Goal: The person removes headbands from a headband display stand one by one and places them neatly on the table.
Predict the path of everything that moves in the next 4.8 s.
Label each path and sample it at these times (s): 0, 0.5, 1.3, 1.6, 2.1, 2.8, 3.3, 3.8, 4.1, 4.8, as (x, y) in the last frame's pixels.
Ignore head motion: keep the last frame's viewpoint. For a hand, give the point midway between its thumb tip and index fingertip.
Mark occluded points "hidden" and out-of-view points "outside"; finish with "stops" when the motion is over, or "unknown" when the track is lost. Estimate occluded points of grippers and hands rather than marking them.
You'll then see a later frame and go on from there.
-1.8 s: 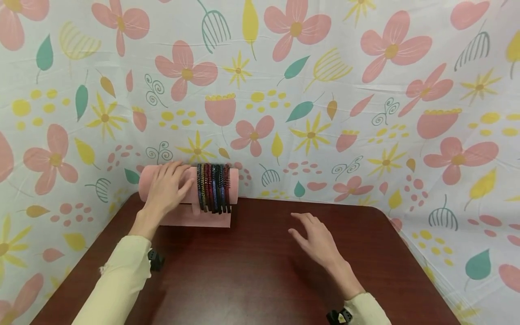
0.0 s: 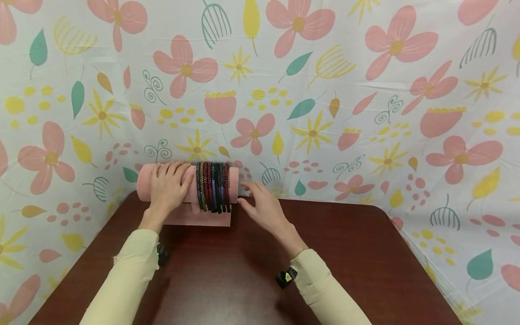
dark pink beaded headband: (227, 184) (227, 184) (227, 181) (228, 180) (234, 178) (243, 177) (256, 189) (261, 207) (268, 215) (261, 223)
right hand: (249, 192) (236, 181) (234, 181) (238, 181) (245, 182) (253, 187) (261, 198) (262, 211) (258, 215) (252, 218)

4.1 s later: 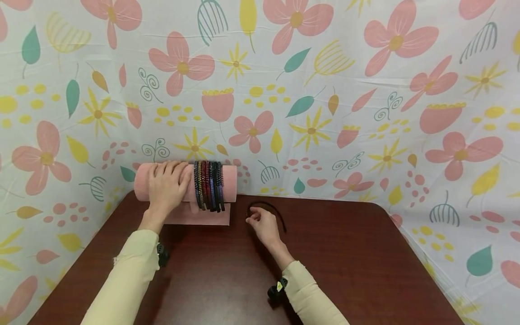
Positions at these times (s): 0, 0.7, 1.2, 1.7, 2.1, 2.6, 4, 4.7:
dark pink beaded headband: (266, 214) (260, 222) stops
blue-gray beaded headband: (221, 183) (221, 183) (221, 183) (221, 183) (221, 183) (220, 183) (235, 177) (260, 178)
right hand: (257, 214) (251, 217) (252, 206) (249, 195) (242, 185) (229, 181) (236, 181) (254, 185)

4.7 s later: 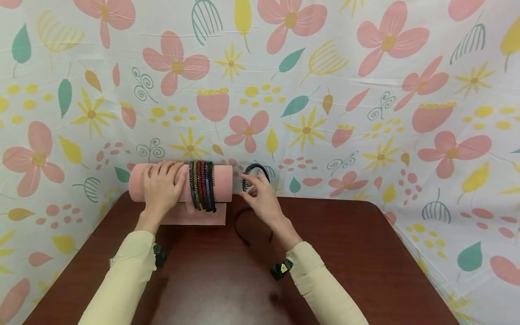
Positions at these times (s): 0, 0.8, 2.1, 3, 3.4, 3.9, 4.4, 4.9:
blue-gray beaded headband: (255, 178) (275, 190) (297, 219) stops
right hand: (249, 184) (269, 196) (286, 216) (284, 214) (274, 205) (252, 195) (230, 194) (220, 185)

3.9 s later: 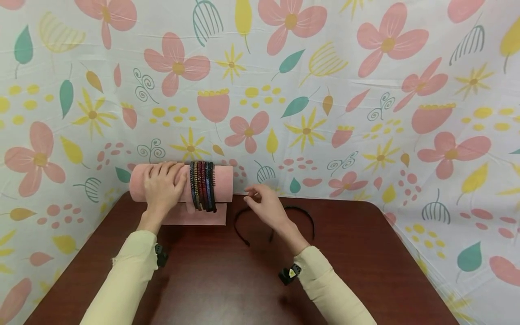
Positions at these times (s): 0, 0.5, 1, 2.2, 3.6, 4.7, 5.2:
black beaded headband: (212, 184) (212, 184) (212, 184) (216, 180) (246, 178) (293, 192) (310, 199)
right hand: (252, 195) (231, 194) (220, 185) (230, 182) (258, 187) (301, 201) (315, 207)

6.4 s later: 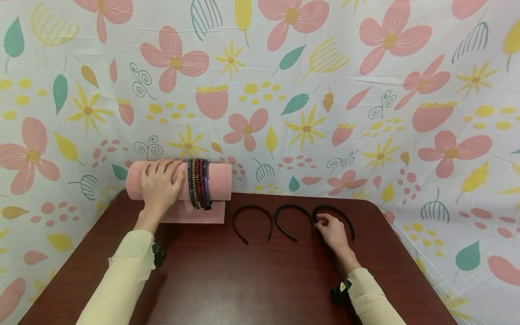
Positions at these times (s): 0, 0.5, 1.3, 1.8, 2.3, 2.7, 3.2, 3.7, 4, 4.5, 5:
blue rhinestone headband: (207, 183) (207, 183) (207, 183) (207, 183) (207, 183) (207, 183) (207, 183) (207, 183) (207, 183) (212, 182) (222, 181)
right hand: (325, 219) (323, 217) (300, 203) (281, 197) (256, 193) (239, 195) (228, 199) (219, 201) (217, 201) (225, 201) (235, 199)

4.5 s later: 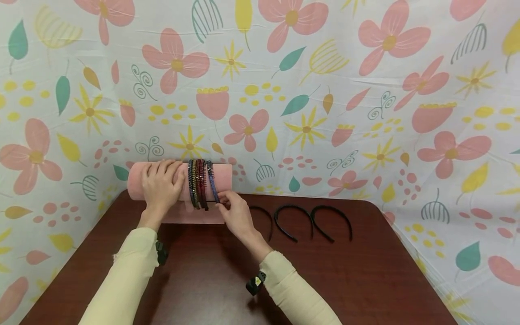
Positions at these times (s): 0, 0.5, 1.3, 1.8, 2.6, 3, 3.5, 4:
blue rhinestone headband: (213, 182) (222, 182) (248, 177) (272, 184) (308, 193) (328, 198) (347, 204) (360, 215)
right hand: (225, 201) (235, 199) (255, 198) (279, 203) (313, 209) (332, 214) (353, 219) (365, 228)

